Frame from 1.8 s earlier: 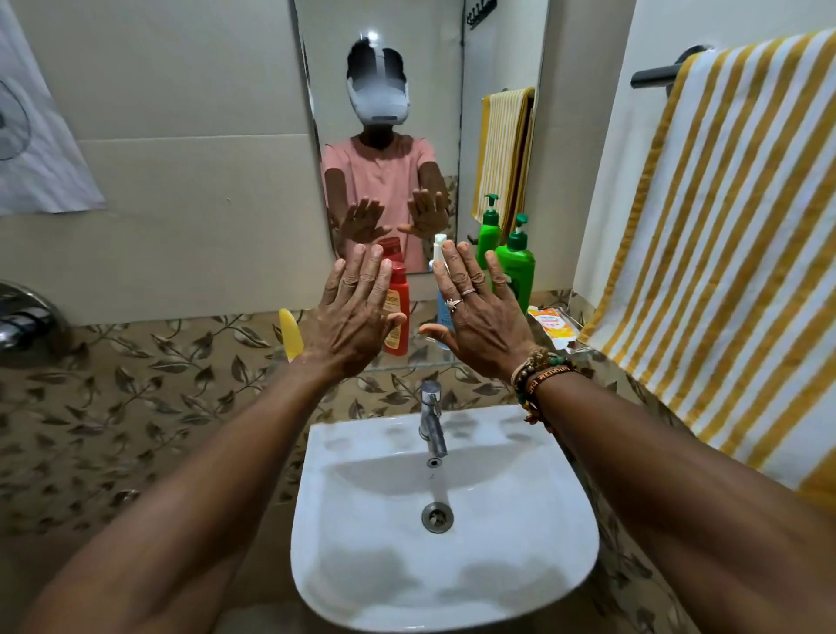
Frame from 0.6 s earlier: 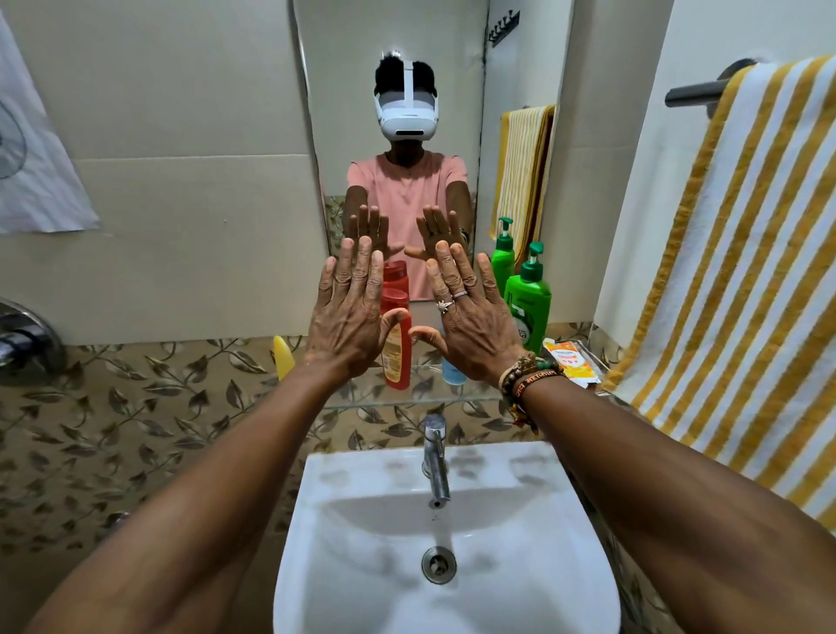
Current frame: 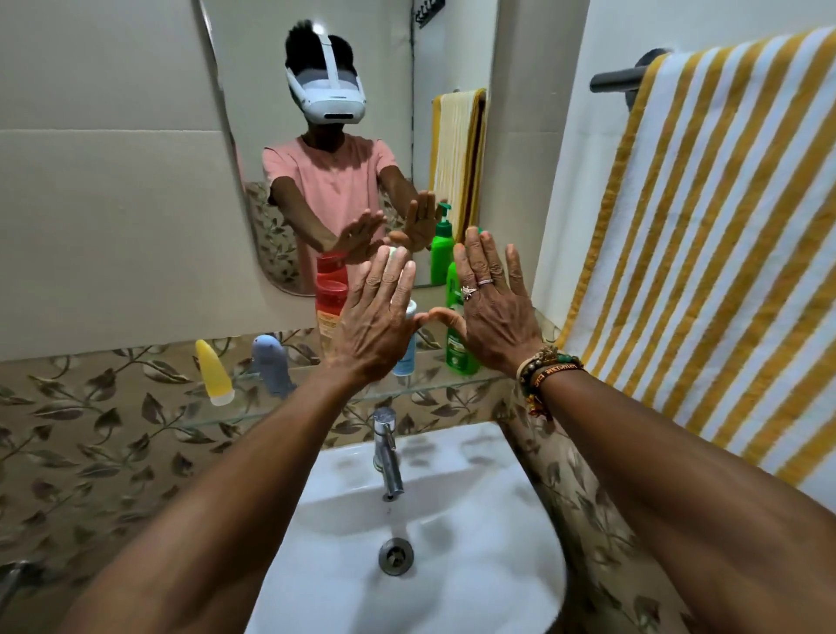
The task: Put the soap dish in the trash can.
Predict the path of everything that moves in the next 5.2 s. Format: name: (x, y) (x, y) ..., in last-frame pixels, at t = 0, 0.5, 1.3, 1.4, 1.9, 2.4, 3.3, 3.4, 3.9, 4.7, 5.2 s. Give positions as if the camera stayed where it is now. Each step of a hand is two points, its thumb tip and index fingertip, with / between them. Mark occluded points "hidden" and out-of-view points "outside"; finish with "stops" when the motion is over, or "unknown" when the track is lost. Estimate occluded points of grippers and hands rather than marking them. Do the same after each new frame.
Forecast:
orange and white Centrum packet: (515, 344) (515, 344) (515, 344) (515, 344) (515, 344) (510, 339) (525, 297) (529, 293) (506, 306) (506, 323) (502, 326)
clear plastic soap dish: (531, 349) (531, 349) (531, 349) (531, 349) (531, 349) (531, 349) (518, 343) (520, 344) (498, 330) (530, 346) (521, 337)
left hand: (426, 311)/(404, 261) (496, 319)/(480, 275) (513, 346)/(504, 311) (509, 350)/(502, 317) (514, 352)/(506, 341) (513, 359)/(512, 363) (521, 354)/(520, 349) (517, 344)/(521, 356) (524, 302)/(534, 331) (508, 338)/(503, 339) (502, 336)/(500, 342)
right hand: (434, 304)/(462, 245) (507, 303)/(540, 248) (518, 316)/(545, 271) (516, 319)/(541, 275) (526, 324)/(536, 309) (521, 336)/(533, 353) (537, 311)/(548, 302) (534, 309)/(550, 299) (532, 311)/(532, 326) (544, 345)/(543, 341) (534, 339)/(541, 335)

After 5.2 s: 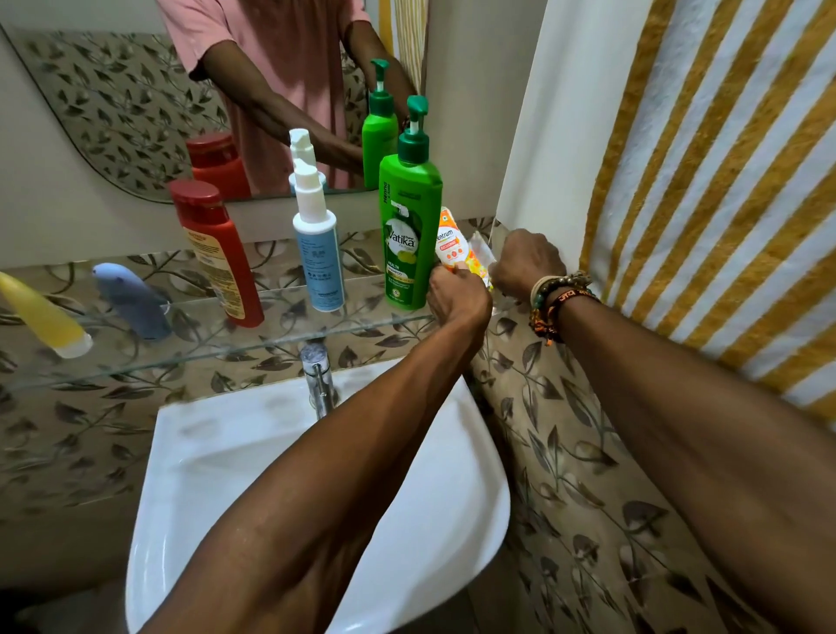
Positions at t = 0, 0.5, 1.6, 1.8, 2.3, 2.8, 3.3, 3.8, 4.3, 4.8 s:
orange and white Centrum packet: (456, 250) (458, 250) (473, 246) (468, 257) (470, 263) (480, 270) (483, 296) (461, 330) (431, 368) (450, 409)
clear plastic soap dish: (482, 261) (489, 267) (454, 263) (454, 267) (482, 272) (482, 273) (487, 291) (475, 315) (454, 339) (445, 352)
left hand: (456, 262)/(454, 268) (457, 263)/(453, 269) (475, 264)/(464, 265) (481, 274)/(462, 270) (484, 286)/(473, 286) (486, 294)/(467, 281) (496, 308)/(480, 304) (484, 318)/(461, 321) (436, 344)/(433, 329) (429, 365)/(419, 344)
right hand: (497, 265)/(506, 260) (513, 260)/(514, 249) (498, 253)/(503, 273) (493, 260)/(504, 270) (494, 265)/(505, 262) (503, 278)/(504, 285) (510, 297)/(511, 292) (505, 332)/(494, 327) (481, 353)/(475, 352) (478, 370)/(477, 370)

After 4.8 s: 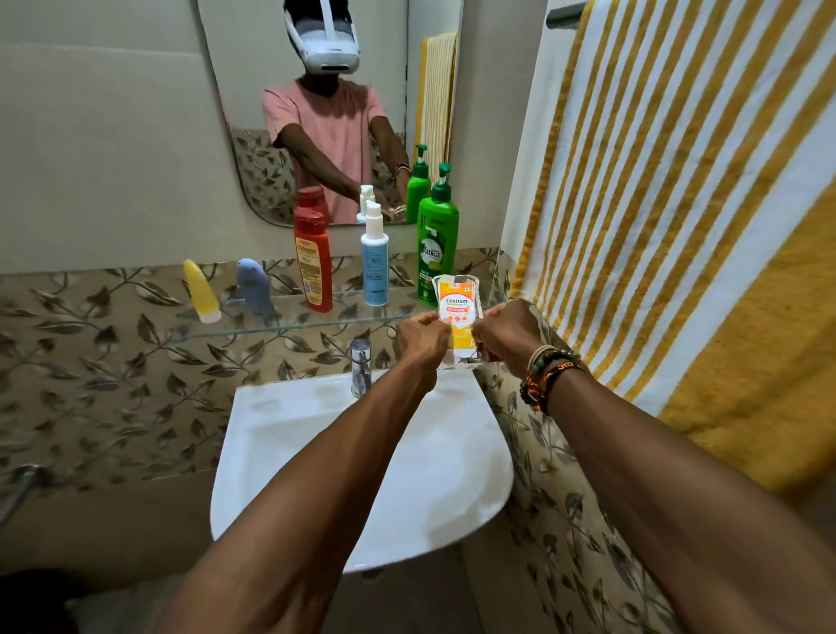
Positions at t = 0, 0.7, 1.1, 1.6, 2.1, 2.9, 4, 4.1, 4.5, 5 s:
orange and white Centrum packet: (457, 315) (397, 381) (317, 427) (145, 496) outside outside outside outside outside outside
clear plastic soap dish: (458, 322) (400, 389) (320, 438) (151, 511) outside outside outside outside outside outside
left hand: (447, 323)/(441, 314) (381, 401)/(378, 387) (298, 459)/(301, 440) (124, 545)/(133, 512) outside outside outside outside outside outside
right hand: (480, 328)/(479, 330) (419, 396)/(419, 391) (346, 443)/(341, 437) (189, 511)/(186, 501) (36, 579)/(17, 579) outside outside outside outside outside

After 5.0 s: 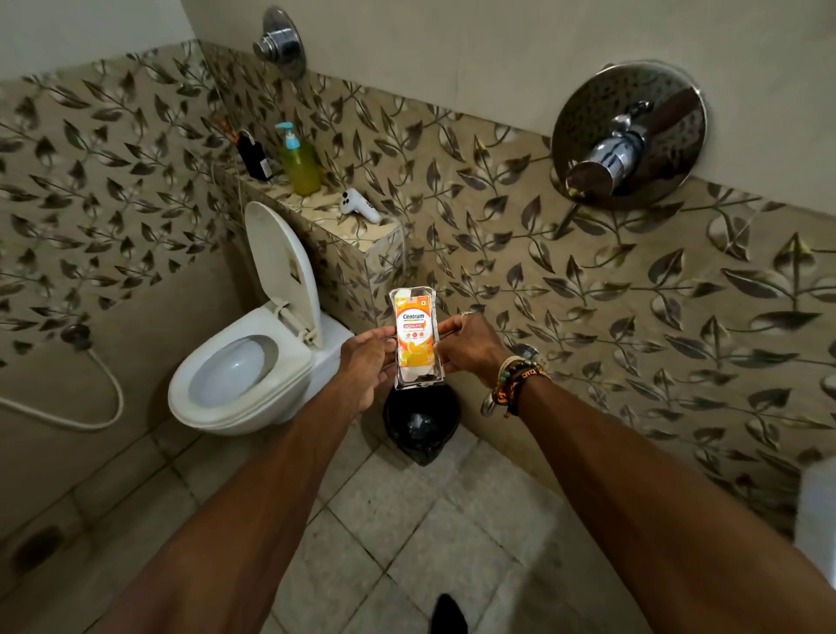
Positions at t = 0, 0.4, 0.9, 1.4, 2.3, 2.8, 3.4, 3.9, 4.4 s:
orange and white Centrum packet: (414, 329) (416, 324) (414, 304) (392, 293) (405, 345) (413, 382) (419, 406) (422, 415) (424, 414)
clear plastic soap dish: (417, 339) (417, 332) (414, 312) (391, 299) (404, 349) (411, 386) (417, 409) (422, 418) (424, 416)
left hand: (388, 343)/(400, 331) (391, 332)/(404, 324) (393, 312)/(404, 304) (371, 294)/(382, 290) (392, 349)/(398, 347) (403, 385)/(407, 382) (413, 410)/(416, 406) (419, 420)/(421, 417) (420, 419)/(423, 417)
right hand: (439, 351)/(433, 340) (436, 342)/(434, 334) (425, 322)/(425, 316) (396, 310)/(398, 306) (407, 356)/(406, 354) (413, 396)/(416, 391) (420, 417)/(421, 414) (417, 427)/(417, 426) (423, 424)/(427, 426)

